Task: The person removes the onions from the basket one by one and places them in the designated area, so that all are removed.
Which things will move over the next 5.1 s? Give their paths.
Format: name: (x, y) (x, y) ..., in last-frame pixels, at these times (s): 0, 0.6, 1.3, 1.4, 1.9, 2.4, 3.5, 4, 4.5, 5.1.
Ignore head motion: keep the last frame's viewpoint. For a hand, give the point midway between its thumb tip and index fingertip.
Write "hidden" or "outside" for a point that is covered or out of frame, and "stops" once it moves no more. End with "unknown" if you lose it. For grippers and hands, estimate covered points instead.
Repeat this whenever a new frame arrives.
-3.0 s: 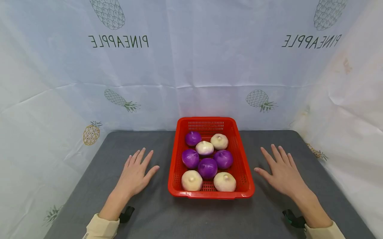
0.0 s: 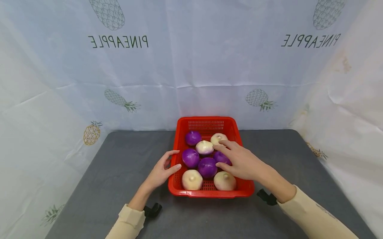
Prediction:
purple onion: (207, 167) (207, 167) (207, 167) (207, 167) (207, 167) (207, 167) (215, 164) (221, 158) (231, 148) (242, 135)
right hand: (215, 159) (210, 166) (207, 172) (207, 172) (203, 175) (204, 175) (215, 172) (222, 166) (232, 155) (243, 139)

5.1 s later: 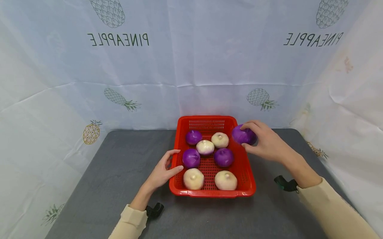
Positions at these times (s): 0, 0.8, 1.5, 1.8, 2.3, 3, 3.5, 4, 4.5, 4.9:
purple onion: (244, 135) (252, 129) (250, 137) (249, 139) stops
right hand: (245, 138) (252, 130) (249, 137) (249, 140) (248, 140) (251, 137) (249, 131) (241, 134) (230, 139) (224, 145)

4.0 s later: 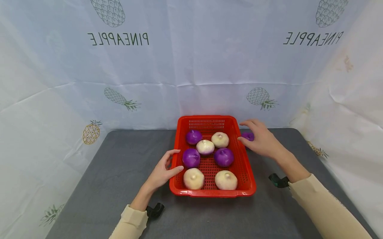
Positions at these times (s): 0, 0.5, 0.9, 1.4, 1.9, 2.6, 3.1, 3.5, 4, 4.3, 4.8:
purple onion: (224, 157) (224, 157) (224, 157) (224, 157) (224, 157) (223, 157) (222, 157) (221, 156) (223, 153) (225, 150) (230, 144)
right hand: (241, 133) (230, 139) (224, 144) (218, 152) (217, 156) (215, 160) (216, 161) (216, 160) (218, 157) (220, 154) (226, 148)

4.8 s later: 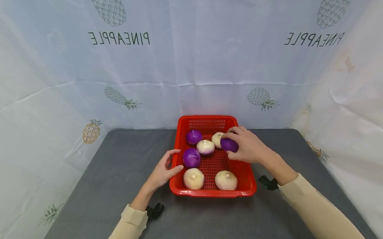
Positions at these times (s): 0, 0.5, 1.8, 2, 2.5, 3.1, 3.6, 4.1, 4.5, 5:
purple onion: (230, 144) (242, 137) (264, 134) (266, 133) (268, 132) (267, 136) (266, 139) stops
right hand: (226, 148) (239, 139) (260, 135) (263, 134) (265, 133) (265, 137) (264, 139) (266, 136) (268, 129) (263, 128)

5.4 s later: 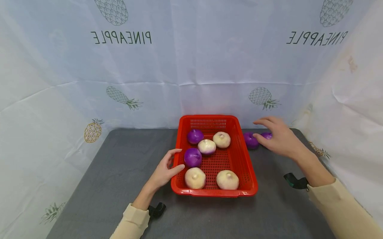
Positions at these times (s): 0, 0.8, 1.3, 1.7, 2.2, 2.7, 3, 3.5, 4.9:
white onion: (227, 180) (227, 180) (227, 180) (227, 180) (227, 180) (227, 179) (227, 177) (226, 176) (228, 167)
right hand: (256, 132) (238, 148) (229, 162) (225, 171) (224, 176) (222, 181) (220, 178) (218, 180) (222, 174)

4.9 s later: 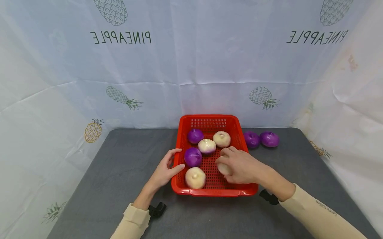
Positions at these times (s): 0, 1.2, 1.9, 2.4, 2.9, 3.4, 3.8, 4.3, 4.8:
white onion: (228, 167) (240, 153) (257, 147) (266, 145) (271, 145) (275, 148) (276, 151) (276, 154) (276, 155)
right hand: (222, 173) (235, 158) (253, 151) (261, 149) (267, 148) (270, 150) (271, 152) (272, 156) (271, 156)

